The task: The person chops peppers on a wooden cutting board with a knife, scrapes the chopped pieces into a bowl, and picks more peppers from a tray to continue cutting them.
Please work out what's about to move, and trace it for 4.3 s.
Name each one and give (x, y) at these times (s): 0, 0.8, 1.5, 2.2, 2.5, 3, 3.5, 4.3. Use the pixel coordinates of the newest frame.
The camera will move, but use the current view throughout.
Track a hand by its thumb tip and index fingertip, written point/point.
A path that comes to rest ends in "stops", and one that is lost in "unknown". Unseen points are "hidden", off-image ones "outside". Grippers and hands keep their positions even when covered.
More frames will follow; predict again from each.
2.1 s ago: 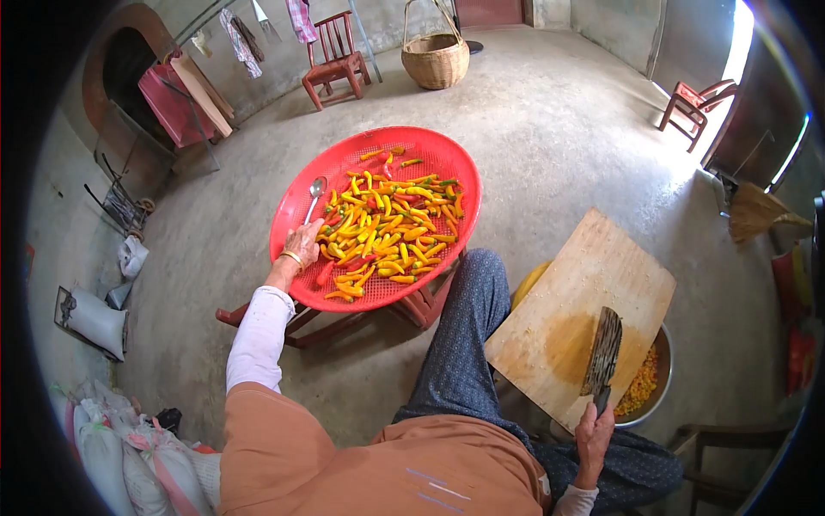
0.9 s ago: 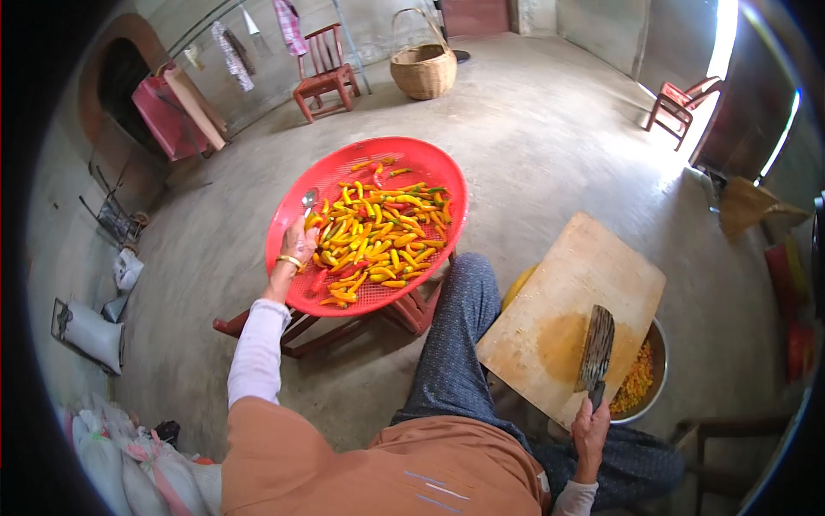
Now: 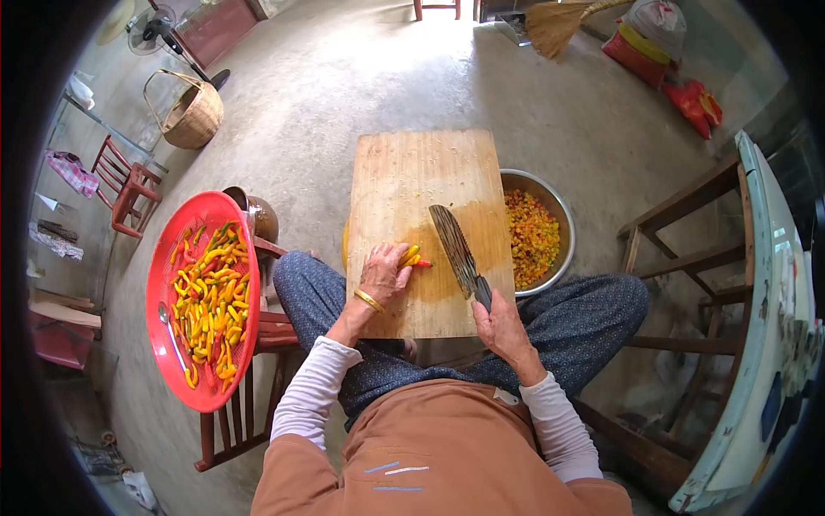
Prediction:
cleaver with dark handle: (458, 255) (459, 255) (463, 252) (464, 252) (457, 255) (454, 262) (461, 282) (463, 287)
bunch of yellow and red chili peppers: (409, 259) (405, 245) (415, 252) (416, 255) (425, 262) (428, 265) (421, 267) (421, 267)
left hand: (407, 270)/(408, 253) (401, 248)/(398, 232) (409, 248)/(413, 238) (414, 270)/(414, 249) (427, 274)/(427, 261) (427, 278)/(420, 257) (463, 318)/(463, 344) (464, 317)/(473, 339)
right hand: (479, 306)/(485, 300) (477, 304)/(486, 301) (479, 302)/(489, 301) (480, 302)/(490, 300) (475, 307)/(487, 303) (473, 317)/(487, 310) (465, 357)/(476, 332) outside/(298, 509)

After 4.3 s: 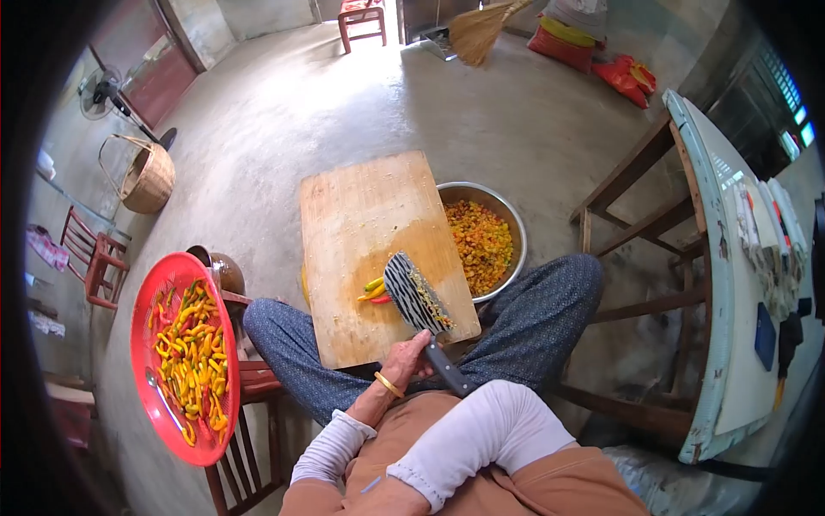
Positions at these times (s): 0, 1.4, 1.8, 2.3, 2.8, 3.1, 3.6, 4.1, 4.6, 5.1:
cleaver with dark handle: (419, 302) (428, 289) (412, 286) (404, 287) (388, 266) (402, 279) (391, 279) (403, 285) (388, 283) (392, 288)
left hand: (426, 329)/(440, 349) (382, 301)/(371, 280) (393, 297)/(388, 285) (396, 294)/(392, 286) (393, 295)/(393, 289) stops
right hand: outside (452, 341)/(457, 320) (440, 339)/(444, 318) (439, 339)/(451, 327) (419, 319)/(432, 312) (435, 335)/(449, 327) (423, 333)/(436, 324) (439, 340)/(453, 332) (421, 335)/(433, 328) unknown

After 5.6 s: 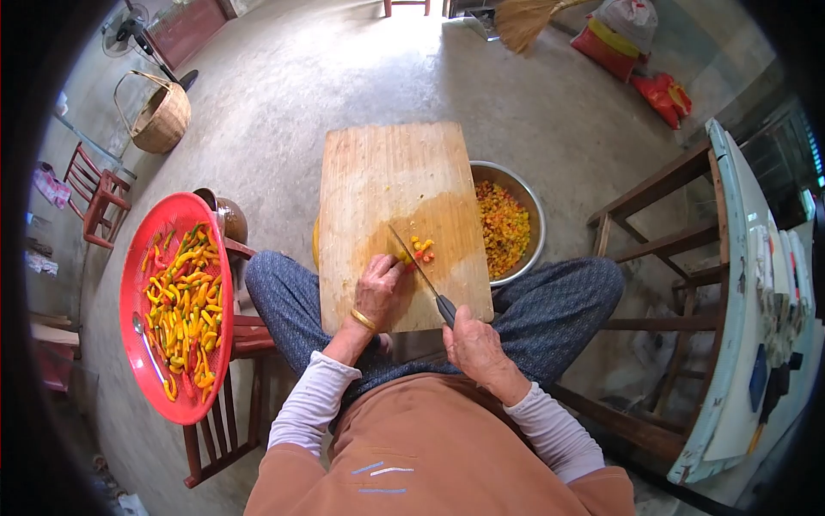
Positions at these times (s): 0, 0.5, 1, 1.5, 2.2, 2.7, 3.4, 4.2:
cleaver with dark handle: (418, 266) (402, 246) (415, 265) (398, 242) (417, 272) (400, 253) (411, 272) (413, 275)
right hand: (445, 329)/(461, 322) (432, 305)/(444, 299) (450, 329)/(464, 322) (426, 301)/(440, 296) (450, 335)/(465, 328) (427, 309)/(441, 303) (442, 334)/(457, 327) (448, 337)/(463, 330)

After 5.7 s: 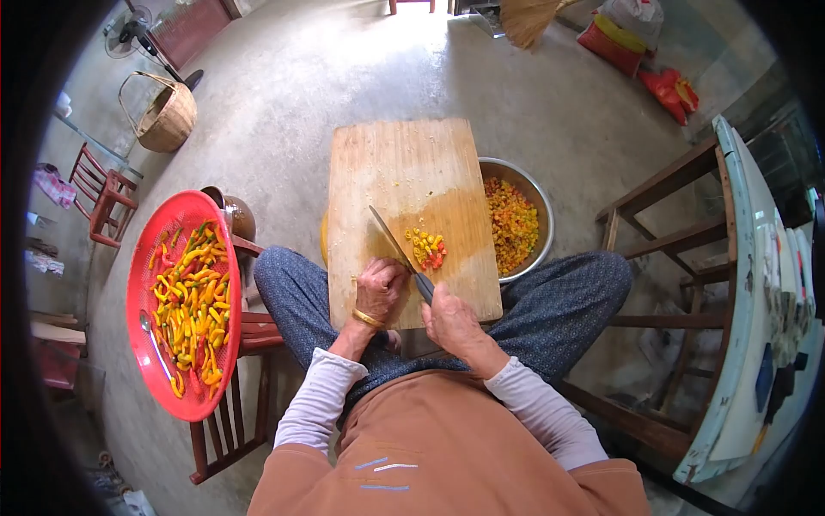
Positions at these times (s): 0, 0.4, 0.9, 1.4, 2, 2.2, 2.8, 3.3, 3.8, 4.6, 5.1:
cleaver with dark handle: (397, 248) (420, 274) (404, 263) (420, 273) (397, 253) (406, 261) (431, 262) (422, 269) (425, 257) (412, 251) (424, 256)
right hand: (423, 306)/(438, 300) (455, 337)/(470, 329) (439, 325)/(453, 319) (456, 335)/(472, 329) (428, 311)/(441, 306) (443, 312)/(454, 307) (464, 321)/(475, 316) (455, 326)/(469, 319) (453, 314)/(467, 309) (435, 310)/(449, 308) (453, 312)/(467, 307)

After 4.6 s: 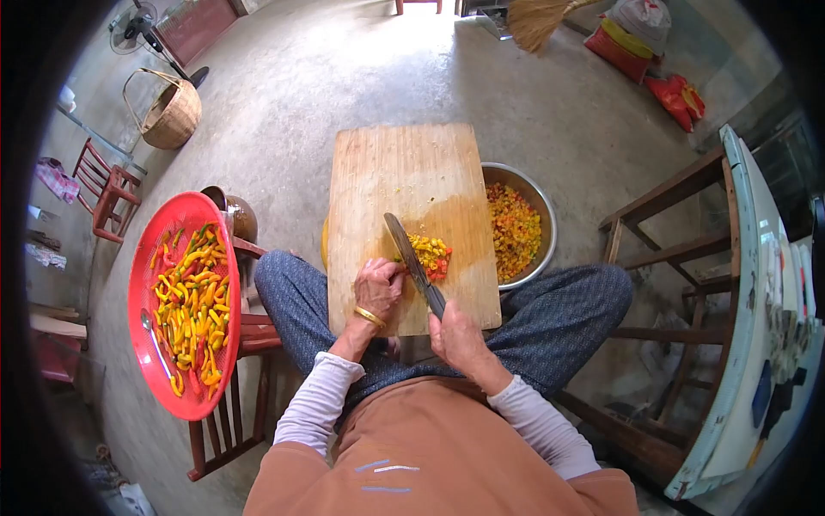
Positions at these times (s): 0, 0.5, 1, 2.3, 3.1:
cleaver with dark handle: (411, 259) (423, 265) (419, 266) (428, 258) (413, 275)
right hand: (433, 319)/(448, 317) (451, 323)/(465, 317) (451, 325)/(463, 319) (458, 310)/(471, 307) (440, 328)/(457, 323)

